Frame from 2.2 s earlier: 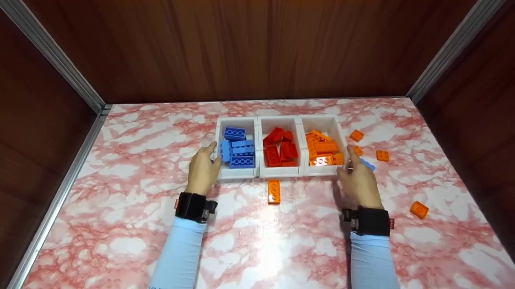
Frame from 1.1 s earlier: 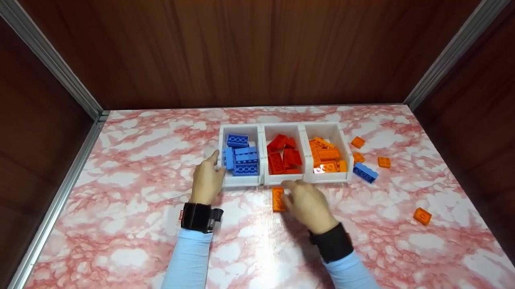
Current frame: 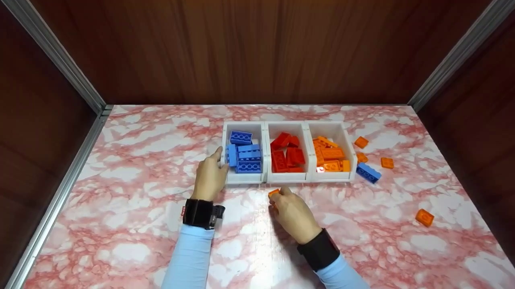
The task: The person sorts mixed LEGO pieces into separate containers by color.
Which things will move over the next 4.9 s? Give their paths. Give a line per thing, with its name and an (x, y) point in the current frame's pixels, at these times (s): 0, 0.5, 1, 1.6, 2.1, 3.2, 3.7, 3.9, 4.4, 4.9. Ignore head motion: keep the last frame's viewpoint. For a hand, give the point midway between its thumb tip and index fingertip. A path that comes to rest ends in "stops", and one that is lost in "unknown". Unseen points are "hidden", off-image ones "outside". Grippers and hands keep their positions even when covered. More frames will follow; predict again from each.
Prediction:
long orange LEGO brick: (274, 194) (304, 173) (333, 148) (328, 140) stops
long blue LEGO brick: (369, 173) (369, 173) (369, 173) (369, 173) (368, 172) (364, 172) (367, 161) (338, 170) (327, 230) (324, 214)
right hand: (277, 203) (302, 173) (332, 144) (378, 155) (377, 170) (364, 175) (372, 160) (359, 153) (322, 213) (324, 211)

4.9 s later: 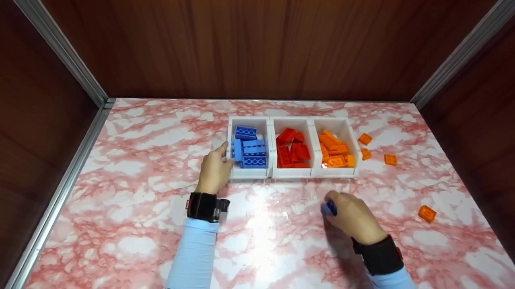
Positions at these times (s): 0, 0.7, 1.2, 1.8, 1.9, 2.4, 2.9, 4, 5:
long blue LEGO brick: (329, 209) (255, 138) (255, 153) stops
small square orange LEGO piece: (366, 154) (366, 154) (366, 154) (366, 154) (366, 154) (367, 157) (368, 160) hidden (388, 176)
right hand: (329, 206) (255, 136) (270, 133) (369, 126) (364, 139) (352, 151) (362, 157) (338, 129) (391, 163)

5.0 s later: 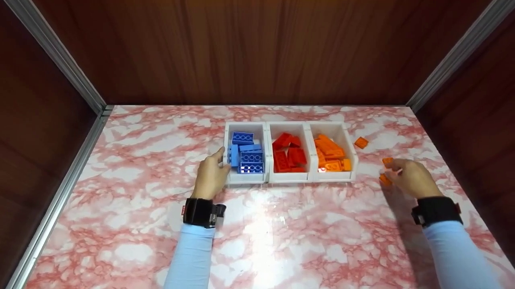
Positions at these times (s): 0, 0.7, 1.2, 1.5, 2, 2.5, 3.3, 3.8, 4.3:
small square orange LEGO piece: (385, 180) (387, 180) (372, 150) (341, 141) hidden hidden hidden hidden hidden
small square orange LEGO piece: (425, 218) (425, 218) (425, 218) (425, 218) (425, 218) (425, 218) (425, 218) (419, 202) (359, 159)
right hand: (387, 166) (388, 178) (372, 148) (340, 140) (342, 139) (410, 155) (417, 207) (412, 199) (357, 158)

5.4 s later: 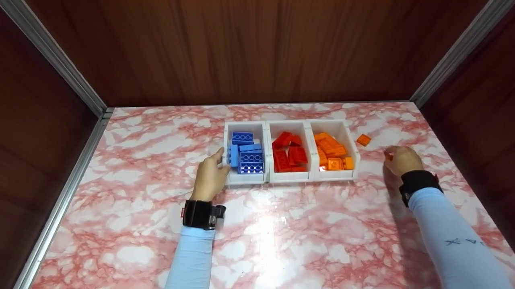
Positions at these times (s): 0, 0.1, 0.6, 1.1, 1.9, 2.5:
small square orange LEGO piece: (389, 156) (390, 156) (383, 138) (342, 129) hidden hidden
small square orange LEGO piece: (364, 140) (364, 140) (364, 140) (363, 140) (361, 141) (369, 130)
right hand: (388, 152) (389, 154) (381, 136) (341, 129) (362, 137) (364, 129)

